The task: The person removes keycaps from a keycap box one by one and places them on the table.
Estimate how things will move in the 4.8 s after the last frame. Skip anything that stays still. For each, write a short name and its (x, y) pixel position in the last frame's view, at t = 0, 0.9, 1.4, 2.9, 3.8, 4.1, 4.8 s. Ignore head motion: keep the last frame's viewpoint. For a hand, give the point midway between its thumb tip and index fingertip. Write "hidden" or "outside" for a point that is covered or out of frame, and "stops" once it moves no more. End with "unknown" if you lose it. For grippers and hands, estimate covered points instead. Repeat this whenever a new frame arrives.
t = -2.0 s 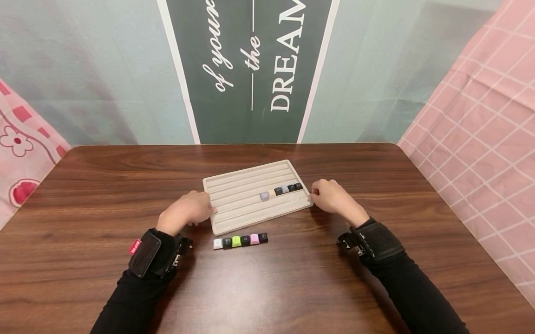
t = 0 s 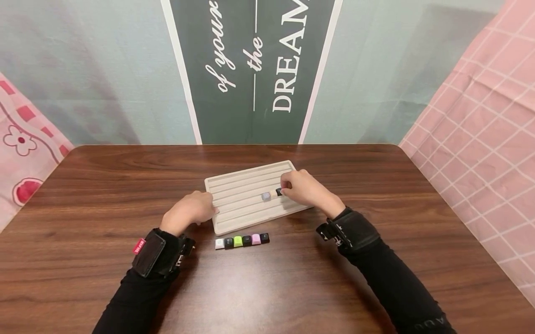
gray-lavender keycap: (266, 197) (266, 197) (265, 196) (266, 196) (270, 196) (272, 198) (277, 211)
right hand: (289, 192) (273, 195) (272, 197) (273, 197) (277, 197) (280, 201) (284, 214)

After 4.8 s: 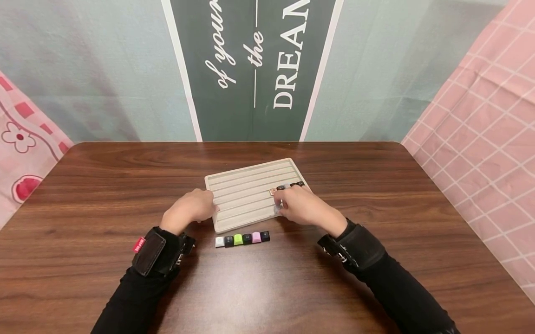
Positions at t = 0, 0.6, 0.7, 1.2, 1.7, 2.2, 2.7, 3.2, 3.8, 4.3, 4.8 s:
gray-lavender keycap: (278, 210) (279, 219) (279, 220) (280, 225) (280, 228) (276, 233) stops
right hand: (284, 212) (287, 222) (287, 224) (288, 229) (287, 232) (283, 237) stops

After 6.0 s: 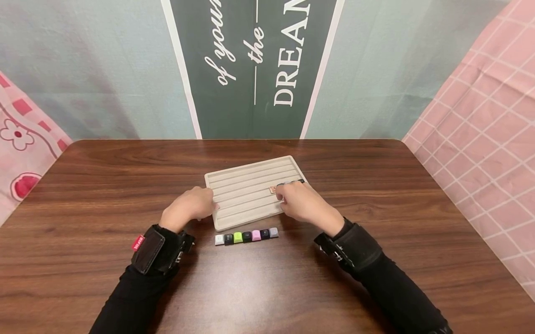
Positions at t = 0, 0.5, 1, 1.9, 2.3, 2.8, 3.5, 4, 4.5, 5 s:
right hand: (289, 205) (288, 197) (285, 189) stops

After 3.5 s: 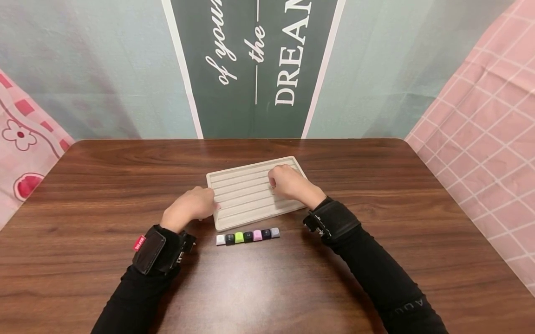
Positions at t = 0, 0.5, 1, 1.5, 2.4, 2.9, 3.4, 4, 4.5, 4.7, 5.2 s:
right hand: (283, 188) (283, 189) (283, 189) (283, 188) (286, 191) (291, 193) (292, 195) (293, 195) (295, 196) (297, 198) (298, 206)

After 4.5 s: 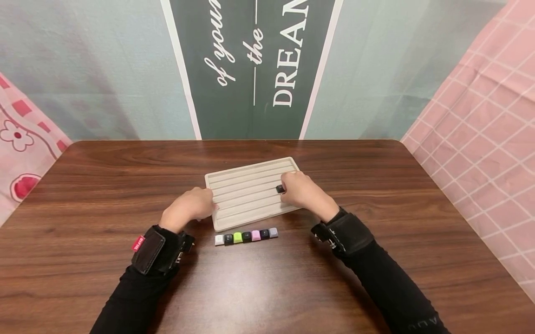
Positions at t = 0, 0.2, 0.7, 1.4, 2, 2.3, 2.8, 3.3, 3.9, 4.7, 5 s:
right hand: (293, 196) (295, 198) (296, 205) (302, 220) (299, 225) (296, 226) (295, 226) (296, 229) (300, 225) (297, 226) (295, 228)

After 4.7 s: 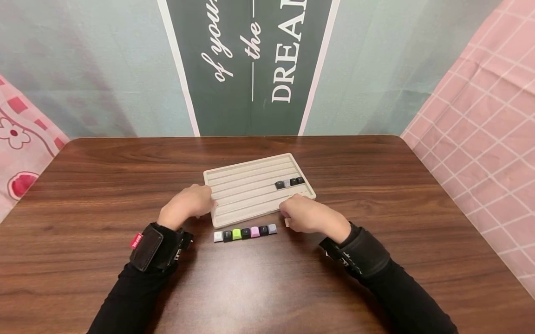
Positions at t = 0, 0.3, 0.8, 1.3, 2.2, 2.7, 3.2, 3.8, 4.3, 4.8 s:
right hand: (296, 222) (294, 225) (294, 227) (292, 231) (288, 232) (287, 232) (287, 233) (287, 231) (301, 220) (306, 212)

